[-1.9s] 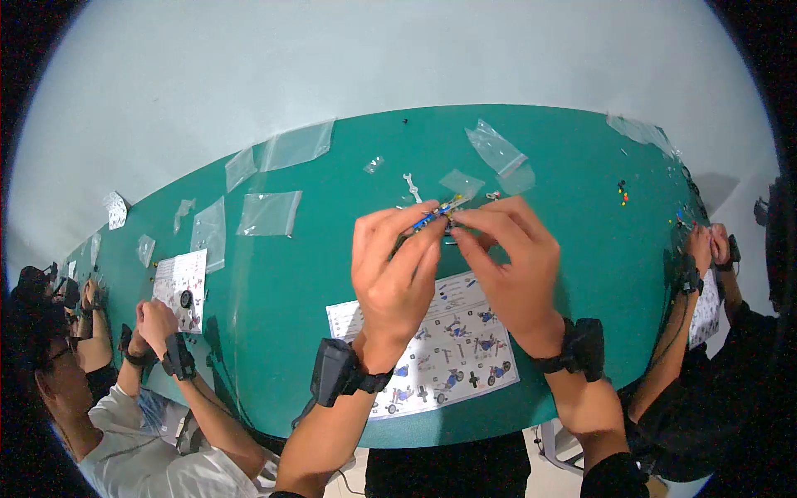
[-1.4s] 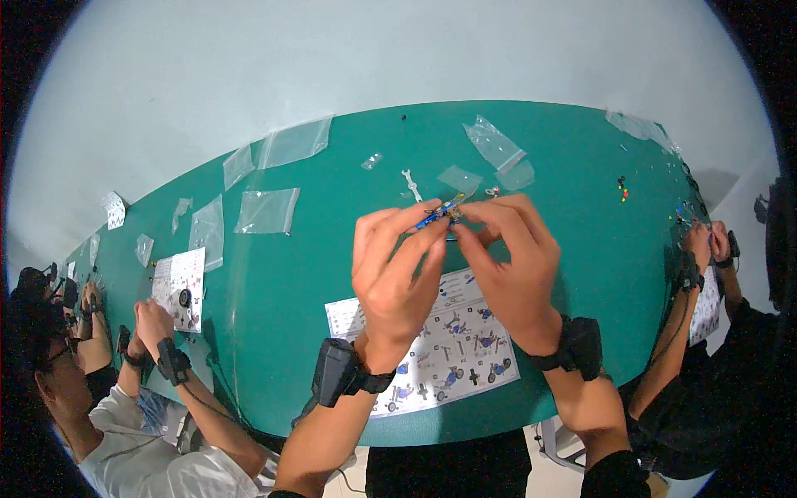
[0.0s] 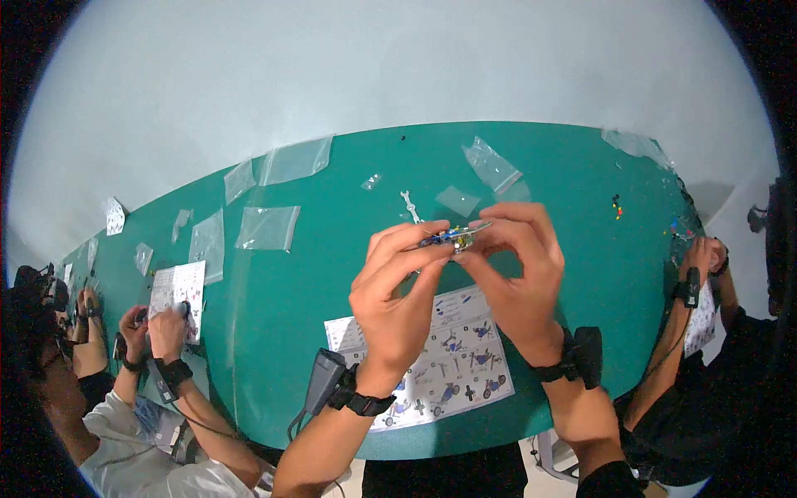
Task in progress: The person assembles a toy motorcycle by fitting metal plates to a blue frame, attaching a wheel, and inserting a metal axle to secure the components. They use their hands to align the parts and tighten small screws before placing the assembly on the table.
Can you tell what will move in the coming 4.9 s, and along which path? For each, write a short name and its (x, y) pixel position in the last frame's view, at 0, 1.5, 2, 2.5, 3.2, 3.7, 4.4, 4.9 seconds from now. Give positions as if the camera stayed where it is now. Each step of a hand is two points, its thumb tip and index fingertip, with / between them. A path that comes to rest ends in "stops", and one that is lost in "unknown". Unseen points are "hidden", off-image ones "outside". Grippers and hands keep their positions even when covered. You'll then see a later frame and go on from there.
blue toy motorcycle assembly: (453, 235) (460, 225) (456, 226) (469, 214) (434, 246) (436, 243) stops
left hand: (443, 259)/(447, 246) (451, 262)/(450, 237) (440, 259)/(444, 233) (421, 243)/(418, 220) (441, 252)/(440, 240) (438, 247)/(437, 236) (447, 251)/(442, 246) (449, 256)/(443, 249)
right hand: (459, 252)/(477, 225) (475, 243)/(482, 230) (471, 241)/(477, 227) (496, 212)/(499, 199) (458, 245)/(459, 231) (461, 243)/(461, 231) (459, 242)/(461, 235) (466, 246)/(474, 236)

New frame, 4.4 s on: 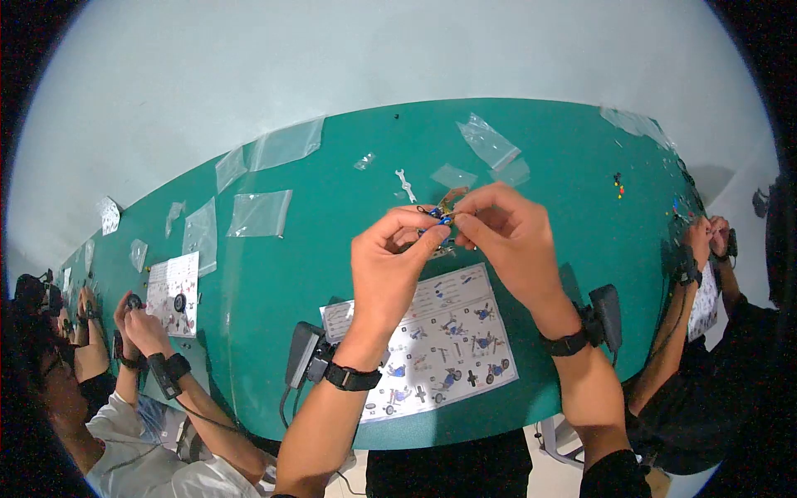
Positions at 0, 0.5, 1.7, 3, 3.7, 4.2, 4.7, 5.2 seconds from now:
right hand: (458, 221)/(460, 214) (465, 224)/(473, 214) (471, 210)/(476, 215) (478, 206)/(463, 196) (465, 220)/(462, 214) (472, 215)/(463, 200) (471, 215)/(469, 203) (470, 217)/(471, 207)

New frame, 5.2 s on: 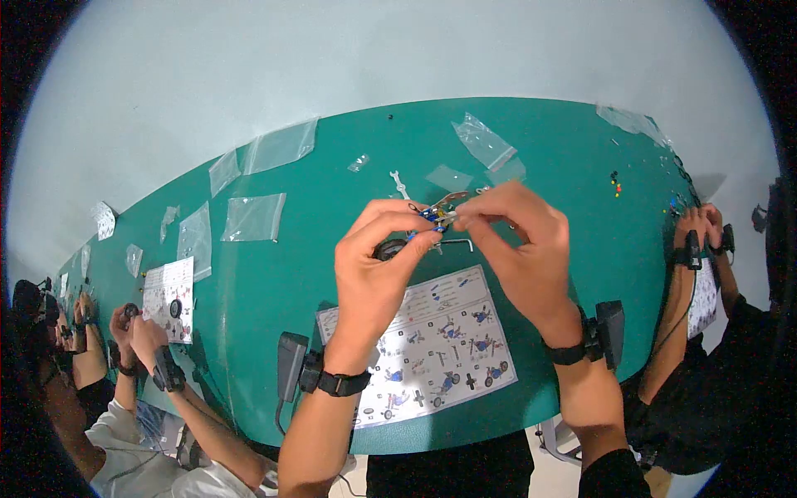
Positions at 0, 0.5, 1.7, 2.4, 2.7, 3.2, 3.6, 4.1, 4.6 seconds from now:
blue toy motorcycle assembly: (431, 219) (430, 221) (414, 211) (397, 211) (371, 190) (404, 210) (436, 222) (382, 212) (405, 222)
small silver nut: hidden hidden hidden hidden hidden hidden (474, 196) (500, 271) (515, 326)
left hand: (432, 239)/(427, 229) (433, 236)/(430, 222) (414, 231)/(410, 221) (401, 220)/(400, 212) (365, 201)/(361, 196) (406, 226)/(403, 218) (437, 243)/(431, 232) (391, 217)/(386, 212) (412, 227)/(410, 220)
right hand: (466, 220)/(467, 209) (467, 219)/(467, 213) (490, 216)/(491, 203) (475, 222)/(475, 209) (553, 169)/(549, 169) (516, 227)/(517, 221) (480, 210)/(480, 200) (472, 231)/(475, 237) (526, 321)/(528, 306)

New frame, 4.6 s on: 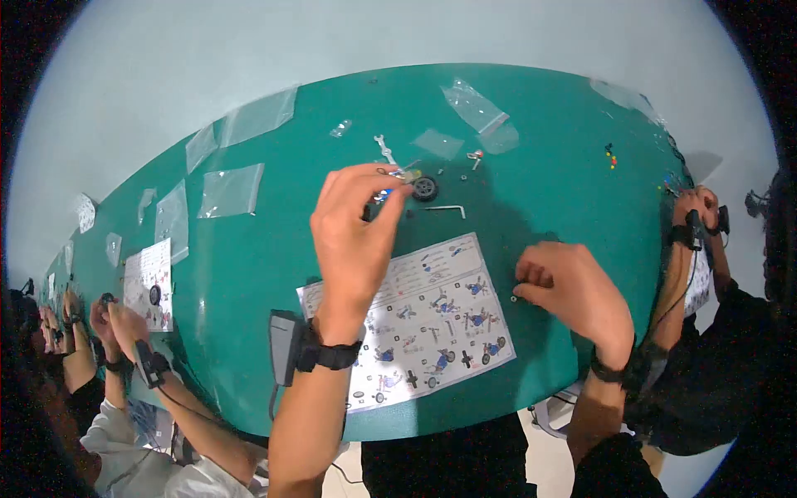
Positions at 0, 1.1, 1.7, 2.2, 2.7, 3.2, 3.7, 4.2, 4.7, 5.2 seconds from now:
blue toy motorcycle assembly: (392, 186) (425, 190) (445, 198) (436, 200) (435, 200) (431, 198) (435, 198) (432, 197) (434, 190) (440, 190)
small silver nut: (513, 299) (450, 196) (459, 208) (448, 210) (448, 208) stops
left hand: (400, 191)/(398, 184) (429, 207)/(422, 191) (445, 222)/(448, 207) (437, 223)/(441, 205) (436, 222)/(440, 204) (434, 221)/(441, 204) (439, 220)/(441, 204) (434, 218)/(436, 205) (436, 215)/(440, 195) (441, 214)/(446, 196)
right hand: (525, 293)/(526, 278) (458, 200)/(463, 188) (469, 206)/(473, 197) (461, 216)/(460, 202) (461, 214)/(460, 197) (456, 218)/(453, 198) (459, 205)/(458, 195) (453, 207)/(449, 197) stops

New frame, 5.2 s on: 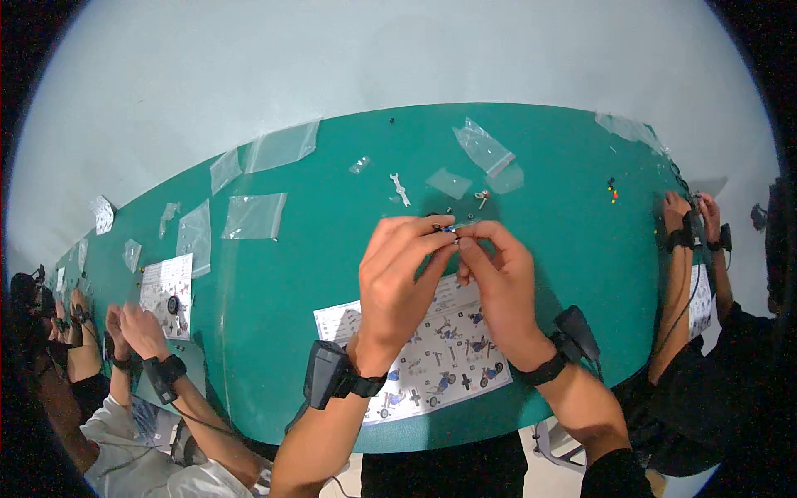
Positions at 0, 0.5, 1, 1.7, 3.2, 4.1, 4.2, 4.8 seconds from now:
blue toy motorcycle assembly: (447, 229) (444, 234) (446, 229) (445, 228) (445, 233) (431, 227) (409, 219) (404, 210)
printed instruction sheet: (418, 346) (418, 346) (418, 346) (418, 346) (418, 346) (418, 346) (418, 346) (408, 360)
small silver nut: (456, 242) (454, 238) (455, 238) (452, 239) hidden hidden (419, 272) hidden
left hand: (447, 250)/(451, 236) (444, 249)/(444, 234) (445, 248)/(447, 237) (445, 248)/(447, 233) (442, 256)/(452, 236) (430, 244)/(430, 234) (411, 231)/(407, 222) (405, 225)/(399, 220)
right hand: (461, 242)/(456, 233) (458, 241)/(452, 233) (459, 241)/(453, 234) (456, 246)/(455, 233) (454, 248)/(454, 241) (484, 223)/(480, 223) (493, 218)/(489, 218) (427, 276)/(424, 269)

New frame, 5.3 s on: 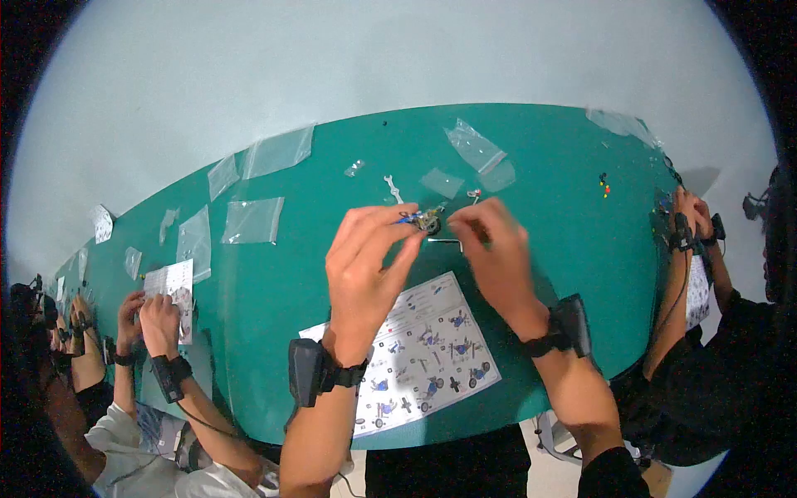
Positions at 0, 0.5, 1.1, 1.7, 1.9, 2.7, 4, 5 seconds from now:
blue toy motorcycle assembly: (420, 219) (439, 228) (433, 226) (438, 228) stops
left hand: (417, 235)/(413, 228) (438, 250)/(440, 235) (434, 248)/(442, 234) (438, 249)/(444, 235) (436, 247)/(441, 232) stops
right hand: (454, 228)/(456, 222) (453, 237)/(455, 229) (446, 244)/(447, 229) (454, 240)/(446, 233) stops

